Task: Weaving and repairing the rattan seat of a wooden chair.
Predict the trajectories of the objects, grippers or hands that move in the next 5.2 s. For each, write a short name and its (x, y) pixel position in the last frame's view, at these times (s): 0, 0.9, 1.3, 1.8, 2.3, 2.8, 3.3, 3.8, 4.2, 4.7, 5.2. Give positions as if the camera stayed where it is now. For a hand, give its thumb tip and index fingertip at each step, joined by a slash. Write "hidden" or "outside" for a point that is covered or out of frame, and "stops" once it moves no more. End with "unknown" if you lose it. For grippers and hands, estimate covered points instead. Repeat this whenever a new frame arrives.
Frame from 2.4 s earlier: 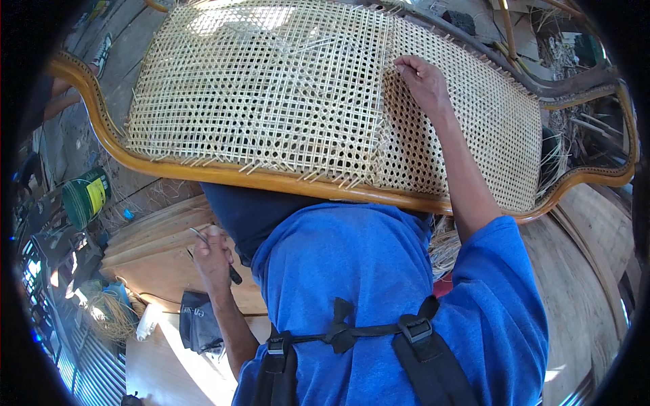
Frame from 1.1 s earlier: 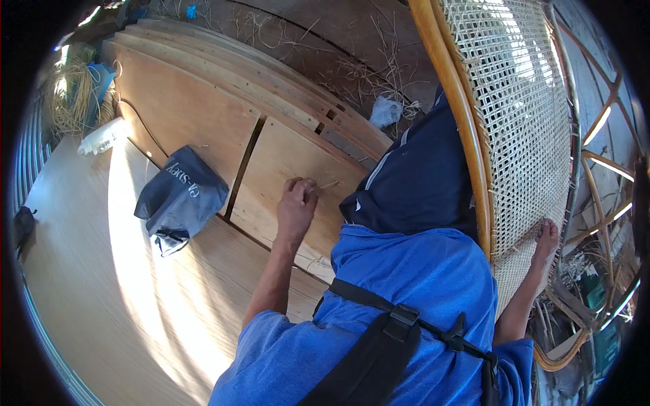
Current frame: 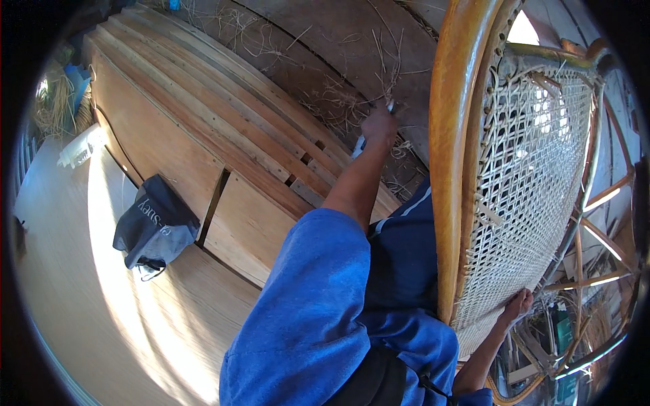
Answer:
small black-handled knife: (389, 107) (366, 160) (365, 156) (367, 147) (369, 134) (363, 176) (350, 256) (455, 269) (511, 270) (531, 239) (536, 239)
thin rattan strand: (382, 59) (382, 59) (382, 59) (368, 34) (375, 51) (370, 153) (528, 226) (552, 265) (563, 289) (539, 244) (539, 247)
left hand: (392, 117)/(379, 112) (368, 122)/(368, 121) (366, 125)/(364, 120) (393, 64)/(383, 64) (378, 86)/(380, 85) (336, 225)/(325, 204) (385, 252)/(368, 236) (465, 277)/(450, 266) (511, 279)/(494, 271) (527, 242)/(518, 243) (540, 235)/(536, 224)
right hand: (525, 290)/(524, 290) (526, 283)/(527, 282) (527, 282)/(527, 281) (525, 289)/(524, 288) (524, 278)/(525, 276) (448, 313)/(449, 302) (535, 255)/(536, 249) (527, 230)/(533, 223) (565, 285)/(567, 283) (539, 260)/(537, 255) (541, 261)/(534, 255)

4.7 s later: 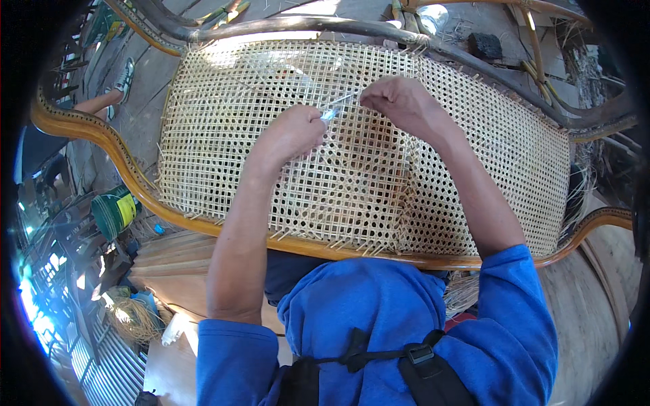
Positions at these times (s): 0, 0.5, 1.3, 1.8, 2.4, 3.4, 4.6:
small black-handled knife: (325, 116) (338, 103) (349, 90) (268, 89) (345, 101) (265, 101) (305, 116)
thin rattan strand: (347, 97) (363, 94) (363, 102) (358, 97) (371, 87) (355, 107) (364, 91)
left hand: (324, 123)/(319, 136) (321, 104)/(313, 106) (351, 103)/(336, 116) (326, 101)/(321, 99) (336, 102)/(324, 101) (335, 109)/(321, 106) (305, 124)/(298, 135)
right hand: (368, 100)/(370, 98) (380, 93)/(379, 99) (373, 103)/(376, 102) (367, 99)/(379, 107) (368, 102)/(374, 110) (357, 109)/(367, 116) (397, 98)/(407, 102)

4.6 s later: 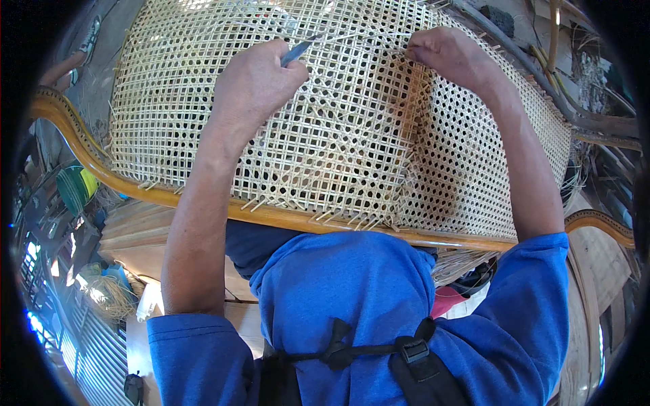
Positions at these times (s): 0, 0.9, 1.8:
small black-handled knife: (294, 54) (335, 40) (256, 86)
thin rattan strand: (371, 33) (365, 39) (329, 43)
left hand: (294, 64)/(283, 78) (331, 53)/(314, 51) (268, 95)/(248, 118)
right hand: (410, 48)/(419, 55) (378, 41)/(395, 43) (352, 18)/(364, 14)

